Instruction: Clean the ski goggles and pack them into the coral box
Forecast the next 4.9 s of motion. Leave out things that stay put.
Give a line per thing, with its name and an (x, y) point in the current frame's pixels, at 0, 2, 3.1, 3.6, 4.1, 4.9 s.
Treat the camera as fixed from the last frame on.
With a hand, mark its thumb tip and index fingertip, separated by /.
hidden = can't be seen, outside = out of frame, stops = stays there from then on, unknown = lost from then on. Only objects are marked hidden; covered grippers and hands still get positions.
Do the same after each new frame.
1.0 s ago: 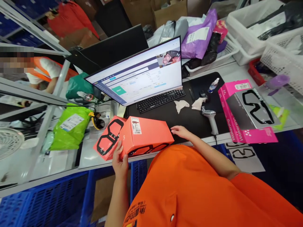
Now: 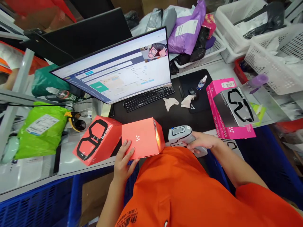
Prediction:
coral goggle box: (142, 139) outside (279, 98) hidden hidden (214, 118)
coral goggle box: (98, 140) (98, 140) (98, 140) (90, 146) (82, 151) (104, 145)
gray barcode scanner: (186, 137) hidden (190, 122) stops
left hand: (136, 156)/(135, 148) outside (237, 124)/(239, 103) (87, 157)/(81, 160) (86, 160)/(80, 158) (93, 161)/(99, 153)
right hand: (188, 150)/(187, 146) (291, 149)/(261, 126) (227, 138)/(219, 135) (169, 126)/(171, 124) unknown

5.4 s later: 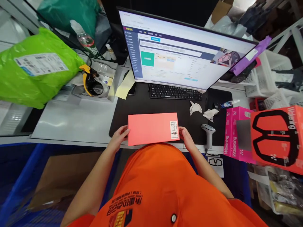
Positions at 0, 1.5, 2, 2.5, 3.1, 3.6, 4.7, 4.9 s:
coral goggle box: (153, 129) (155, 134) (146, 140) (152, 138) (164, 149) (156, 152) (155, 156) (156, 153)
left hand: (130, 129)/(130, 126) (131, 124)/(134, 115) (155, 163)/(142, 141) (167, 147)/(162, 122) (176, 145)/(165, 115) (176, 143)/(166, 116) (171, 141)/(165, 118) (171, 141)/(167, 117)
right hand: (183, 130)/(177, 129) (180, 137)/(177, 130) (168, 141)/(166, 129) (174, 135)/(176, 130) (169, 128)/(162, 116) (171, 129)/(161, 114) (169, 136)/(166, 119) (174, 123)/(170, 116)

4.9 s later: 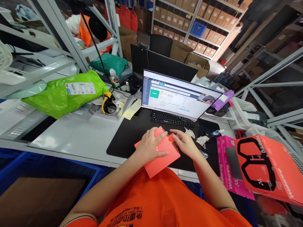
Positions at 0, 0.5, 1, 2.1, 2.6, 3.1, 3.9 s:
coral goggle box: (158, 152) (159, 152) (156, 152) (153, 150) (163, 147) (170, 143) (172, 143)
left hand: (168, 153)/(166, 132) (171, 154)/(173, 140) (170, 152)/(170, 145) (167, 140)/(161, 149) (148, 181)/(154, 158) (128, 183)/(135, 161) (144, 153)/(143, 150)
right hand: (171, 136)/(168, 132) (175, 133)/(171, 134) (173, 134)/(171, 138) (167, 135)/(168, 142) (177, 133)/(178, 140) (187, 129)/(186, 134) (199, 143)/(198, 152)

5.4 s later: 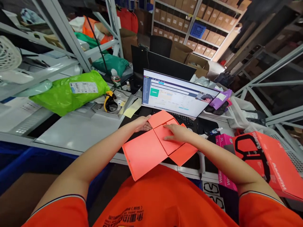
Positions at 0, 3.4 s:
coral goggle box: (163, 140) (158, 136)
left hand: (152, 114)/(154, 124) (136, 153)/(146, 133)
right hand: (165, 139)/(164, 127) (168, 144)/(168, 147)

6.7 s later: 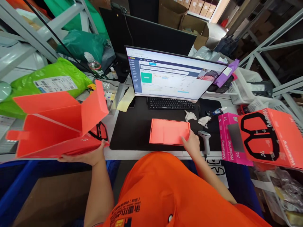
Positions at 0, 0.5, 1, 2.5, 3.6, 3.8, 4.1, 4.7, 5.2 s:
coral inner tray: (169, 132) (172, 133) (173, 134) (171, 134) (171, 134) (173, 137) (173, 137) (176, 136) (176, 136)
folded coral cardboard cover: (169, 131) (172, 131) (173, 129) (132, 117) (135, 116) stops
black zippered goggle case: hidden hidden hidden (171, 133) (173, 135) (175, 136) stops
right hand: (183, 136)/(188, 130) (191, 133)/(196, 127) (182, 144)/(197, 126) (163, 135)/(164, 134) (166, 148)/(167, 146) (166, 151)/(167, 149) (172, 151)/(170, 149) (197, 132)/(195, 132) (185, 116)/(183, 115)

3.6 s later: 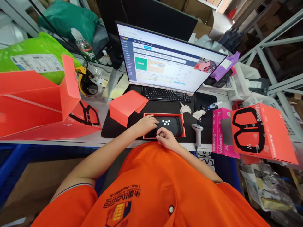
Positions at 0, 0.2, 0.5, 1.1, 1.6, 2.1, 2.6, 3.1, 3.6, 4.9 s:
left hand: (154, 127)/(157, 129) (158, 129)/(161, 131) (157, 131)/(156, 134) (154, 118)/(153, 117) (167, 138)/(169, 123) (159, 140)/(168, 124) (157, 111)/(155, 112) (156, 109)/(155, 113) (157, 110)/(155, 112) (161, 132)/(159, 116)
right hand: (156, 137)/(157, 135) (156, 139)/(157, 138) (162, 140)/(161, 139) (190, 124)/(187, 124) (179, 108)/(177, 107) (180, 108)/(179, 104) (176, 129)/(172, 126) (168, 135)/(159, 120) (167, 132)/(158, 120) unknown

